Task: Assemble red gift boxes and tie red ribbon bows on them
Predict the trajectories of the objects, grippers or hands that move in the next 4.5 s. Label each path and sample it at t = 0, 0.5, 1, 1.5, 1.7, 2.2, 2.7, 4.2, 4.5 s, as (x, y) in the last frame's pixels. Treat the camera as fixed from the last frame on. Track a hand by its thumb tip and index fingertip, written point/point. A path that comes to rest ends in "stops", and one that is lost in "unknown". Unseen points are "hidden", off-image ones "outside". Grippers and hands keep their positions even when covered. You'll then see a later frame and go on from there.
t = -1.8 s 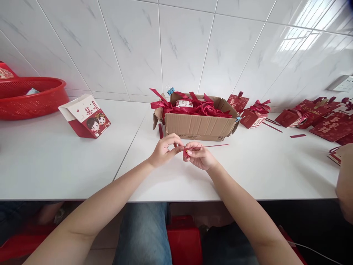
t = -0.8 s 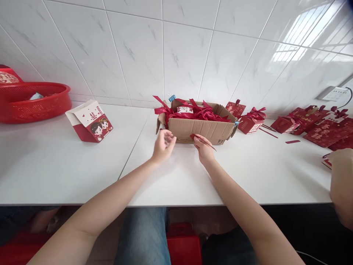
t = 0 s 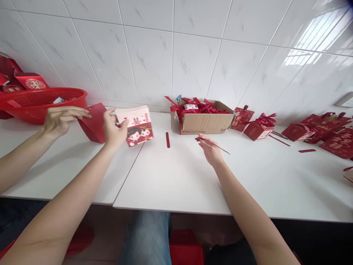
red and white gift box with cartoon couple: (136, 126) (195, 153) (191, 158) (189, 159) (189, 160) (191, 155) (191, 156) (193, 149) (195, 148)
red handle strap with flower fastener: (213, 144) (216, 161) (201, 168) (198, 170) (199, 173) (215, 174) (196, 189) (186, 158) (189, 158)
left hand: (132, 120)/(115, 110) (187, 143)/(186, 132) (189, 144)/(184, 145) (189, 149)/(187, 149) (189, 150)/(187, 151) (192, 161)/(189, 156) (190, 161)/(184, 160) (186, 154)/(188, 149) (182, 157)/(194, 156)
right hand: (201, 140)/(200, 138) (203, 148)/(202, 146) (197, 150)/(195, 151) (195, 153)/(194, 152) (196, 154)/(195, 154) (195, 160)/(204, 149) (191, 165)/(198, 164) (189, 161)/(191, 166) (191, 160)/(190, 163)

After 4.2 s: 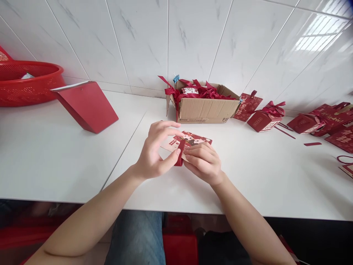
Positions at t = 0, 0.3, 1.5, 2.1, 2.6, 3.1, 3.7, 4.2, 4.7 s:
left hand: (179, 149)/(183, 143) (175, 153)/(190, 151) (183, 144)/(184, 142) (180, 149)/(188, 146) (181, 154)/(188, 153) (181, 151)/(184, 155) (182, 152)/(183, 153) (183, 160)/(187, 152) (190, 172)/(187, 150)
right hand: (184, 157)/(186, 164) (186, 155)/(185, 160) (185, 154)/(186, 158) (187, 152)/(188, 156) (188, 150)/(191, 156) (188, 152)/(190, 155) (189, 153)/(194, 160) (188, 158)/(200, 169) (187, 158)/(201, 168)

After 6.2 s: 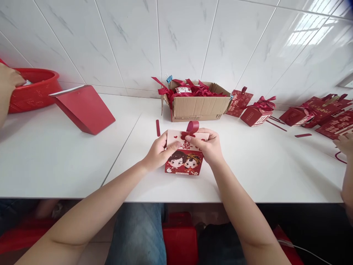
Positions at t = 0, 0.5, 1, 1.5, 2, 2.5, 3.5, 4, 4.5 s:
red and white gift box with cartoon couple: (185, 155) (183, 156) (183, 155) (184, 155) (185, 156) (191, 149) (233, 121) (231, 121) (233, 115)
red handle strap with flower fastener: (192, 128) (188, 129) (188, 125) (191, 126) (190, 127) (198, 122) (242, 109) (237, 108) (241, 100)
plain red gift box: (86, 110) (86, 110) (86, 110) (86, 110) (86, 110) (86, 110) (86, 110) (86, 110) (148, 121)
left hand: (181, 143)/(181, 135) (181, 144)/(181, 136) (190, 129)/(184, 127) (196, 124)/(189, 126) (196, 121)/(192, 119) (184, 160)/(187, 142) (155, 126)/(138, 104) (77, 113)/(38, 104) (138, 123)/(132, 112)
right hand: (187, 139)/(191, 136) (187, 139)/(191, 138) (186, 137)/(188, 134) (186, 138)/(189, 138) (188, 136)/(192, 136) (196, 129)/(198, 128) (224, 131)/(238, 129) (227, 128)/(226, 135) (219, 128)/(218, 128)

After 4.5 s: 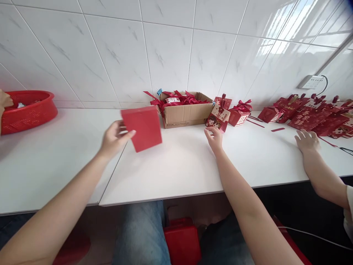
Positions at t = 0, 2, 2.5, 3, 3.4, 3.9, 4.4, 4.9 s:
plain red gift box: (143, 128) hidden hidden (191, 151) (188, 153) (186, 148) (183, 154) (182, 149)
white folded card with wedding print: hidden hidden (181, 68) (183, 123) (161, 117) (154, 119) (179, 134) (182, 140)
left hand: (135, 131)/(129, 123) (178, 91)/(177, 88) (170, 74)/(170, 72) (175, 130)/(174, 122) (162, 125)/(160, 120) (163, 123)/(162, 123) (168, 129)/(172, 130) (178, 136)/(177, 131)

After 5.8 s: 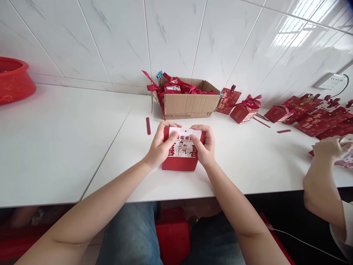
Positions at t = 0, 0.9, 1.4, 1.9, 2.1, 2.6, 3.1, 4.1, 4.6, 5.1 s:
plain red gift box: (181, 150) (181, 151) (181, 150) (181, 150) (181, 150) (176, 145) (196, 130) (203, 158) (209, 159) (209, 161)
white folded card with wedding print: (184, 143) (184, 143) (183, 143) (183, 143) (183, 143) (179, 137) (209, 121) (174, 150) (178, 154) (178, 156)
left hand: (178, 132)/(176, 129) (180, 134)/(175, 131) (178, 134)/(174, 131) (180, 135)/(175, 132) (180, 135)/(175, 132) (173, 127)/(171, 125) (172, 100)/(172, 92) (154, 129)/(163, 129) (185, 109)/(192, 105) (189, 105)/(186, 108)
right hand: (193, 136)/(194, 131) (191, 135)/(195, 132) (188, 137)/(195, 126) (186, 137)/(190, 135) (187, 136)/(191, 137) (179, 132)/(184, 130) (209, 115)/(206, 117) (179, 147)/(176, 145) (181, 154)/(179, 149) (183, 155)/(180, 149)

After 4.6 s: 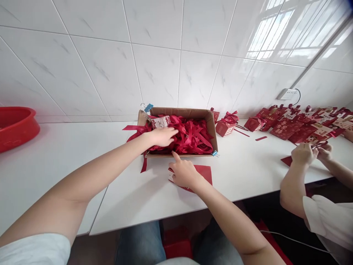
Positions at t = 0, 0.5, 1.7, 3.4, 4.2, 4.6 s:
plain red gift box: (197, 177) (198, 178) (196, 177) (186, 146) (168, 154) (172, 149)
white folded card with wedding print: (173, 176) (173, 177) (173, 177) (171, 141) (164, 150) (172, 145)
cardboard box of red ribbons: (179, 133) (180, 134) (182, 134) (165, 120) stops
red handle strap with flower fastener: hidden hidden hidden (69, 116) (143, 120) (154, 133)
red satin ribbon: hidden hidden hidden (99, 175) (138, 159) (138, 159)
left hand: (174, 138)/(180, 133) (177, 135)/(175, 136) (182, 141)/(179, 138) (67, 106)/(59, 97) (142, 116)/(143, 116) (162, 127)/(163, 129)
right hand: (175, 176)/(173, 171) (177, 177)/(173, 171) (175, 176)/(172, 170) (172, 139)/(171, 136) (161, 146)/(160, 142) (172, 141)/(177, 139)

